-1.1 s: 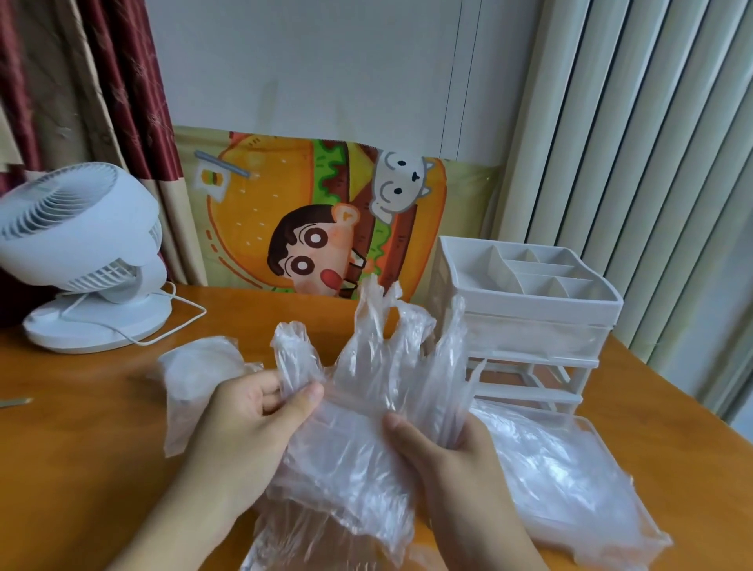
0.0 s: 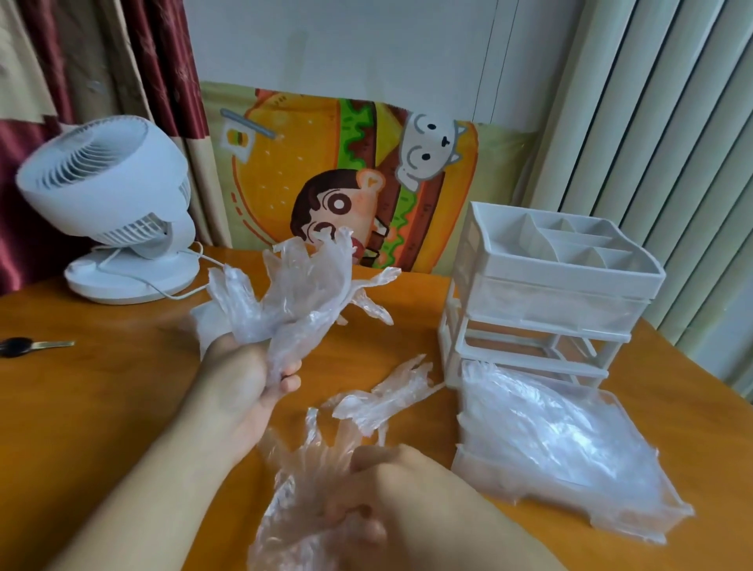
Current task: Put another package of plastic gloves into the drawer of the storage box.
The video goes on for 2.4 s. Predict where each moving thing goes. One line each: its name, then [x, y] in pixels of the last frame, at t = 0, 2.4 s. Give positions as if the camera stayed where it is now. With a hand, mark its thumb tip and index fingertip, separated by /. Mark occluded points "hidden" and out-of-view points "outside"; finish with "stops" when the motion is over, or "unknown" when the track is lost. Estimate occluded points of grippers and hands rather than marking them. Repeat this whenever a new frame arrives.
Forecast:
bunch of clear plastic gloves: [294, 300] [370, 362]
left hand: [297, 340]/[298, 305] [345, 357]/[354, 356]
right hand: [343, 520]/[317, 518] [373, 407]/[337, 350]

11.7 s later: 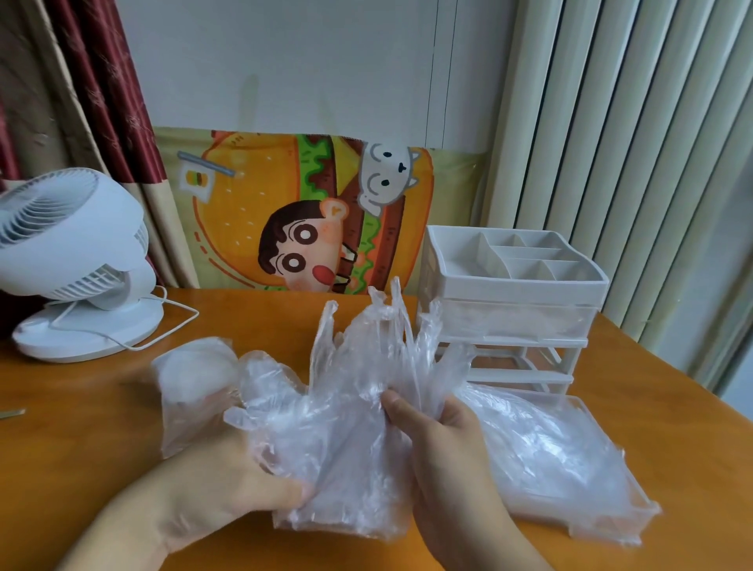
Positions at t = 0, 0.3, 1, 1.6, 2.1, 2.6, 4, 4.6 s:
bunch of clear plastic gloves: [351, 430] [342, 429] [337, 417] [316, 390] [328, 412] [377, 384] [526, 428] [527, 444]
right hand: [382, 402]/[375, 390] [378, 401]/[372, 390] [355, 411]/[355, 390] [346, 420]/[342, 402] [393, 410]/[377, 376] [433, 370]/[440, 379] [576, 421]/[582, 417] [575, 495]/[553, 436]

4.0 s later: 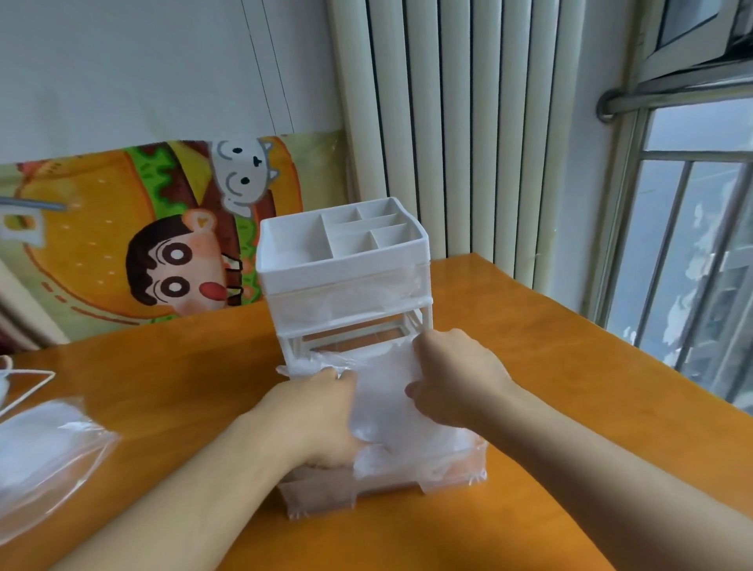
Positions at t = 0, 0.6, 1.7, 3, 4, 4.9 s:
bunch of clear plastic gloves: [379, 400] [385, 415] [375, 430] [378, 421] [368, 413] [373, 411]
left hand: [368, 448]/[357, 383] [355, 452]/[363, 387] [358, 457]/[357, 399] [345, 443]/[338, 373] [334, 448]/[339, 375] [362, 452]/[334, 374]
right hand: [424, 379]/[426, 374] [425, 451]/[412, 398] [415, 438]/[348, 383] [403, 447]/[371, 388] [380, 441]/[370, 459] [412, 427]/[381, 448]

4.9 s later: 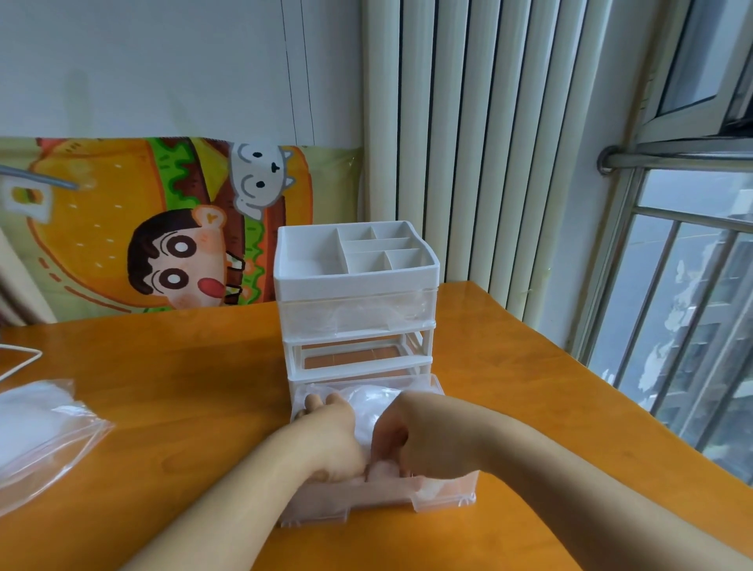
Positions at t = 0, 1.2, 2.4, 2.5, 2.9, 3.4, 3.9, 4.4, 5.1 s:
bunch of clear plastic gloves: [369, 426] [364, 445] [374, 422] [375, 423] [369, 427] [361, 426] [374, 430] [374, 430] [367, 384]
clear plastic drawer: [376, 469] [376, 469] [376, 469] [376, 469] [376, 469] [376, 469] [376, 469] [376, 469] [370, 410]
left hand: [354, 466]/[333, 385] [375, 413]/[349, 395] [357, 418]/[321, 387] [350, 422]/[321, 394] [340, 406]/[322, 393] [341, 412]/[318, 399] [342, 409]/[326, 393] [334, 416]/[292, 362] [346, 445]/[322, 386]
right hand: [408, 446]/[375, 463] [376, 450]/[365, 394] [374, 457]/[373, 390] [367, 463]/[374, 391] [366, 468]/[346, 383] [358, 472]/[349, 427] [357, 466]/[347, 385] [428, 446]/[445, 357] [437, 429]/[424, 371]

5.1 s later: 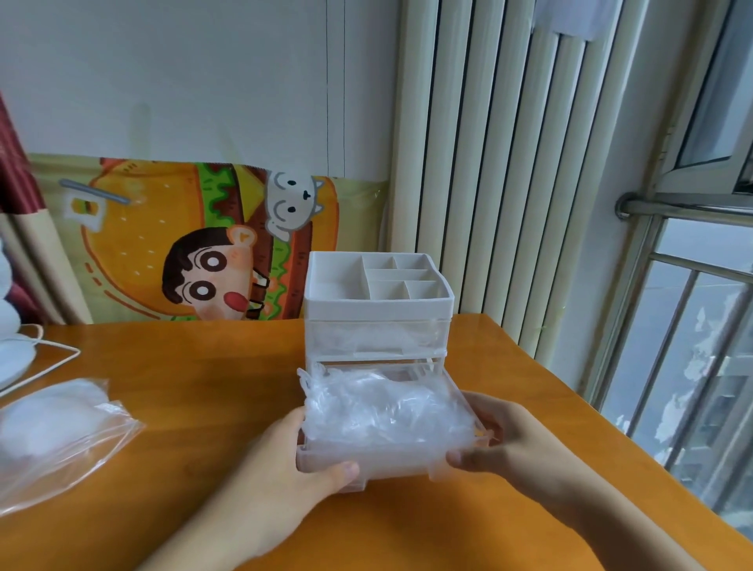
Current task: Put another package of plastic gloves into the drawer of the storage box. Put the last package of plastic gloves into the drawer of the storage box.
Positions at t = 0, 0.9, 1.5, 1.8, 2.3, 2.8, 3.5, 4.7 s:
bunch of clear plastic gloves: [382, 409] [384, 393] [378, 381] [372, 385] [368, 389] [373, 395] hidden hidden
clear plastic drawer: [388, 433] [390, 412] [384, 399] [378, 405] [373, 410] [375, 404] [363, 402] [373, 404]
white storage box: [376, 330] [376, 327] [378, 330] [375, 342] [372, 348] stops
left hand: [361, 466]/[342, 407] [359, 452]/[321, 372] [355, 411]/[321, 364] [343, 416]/[302, 383] [338, 447]/[362, 410] [364, 378]/[359, 401] [341, 397]/[367, 391] [330, 408]/[357, 386]
right hand: [447, 458]/[437, 401] [447, 439]/[442, 378] [435, 415]/[437, 370] [426, 408]/[448, 370] [399, 435]/[384, 412] [394, 398]/[413, 422] [369, 394]/[379, 427] [440, 420]/[401, 412]

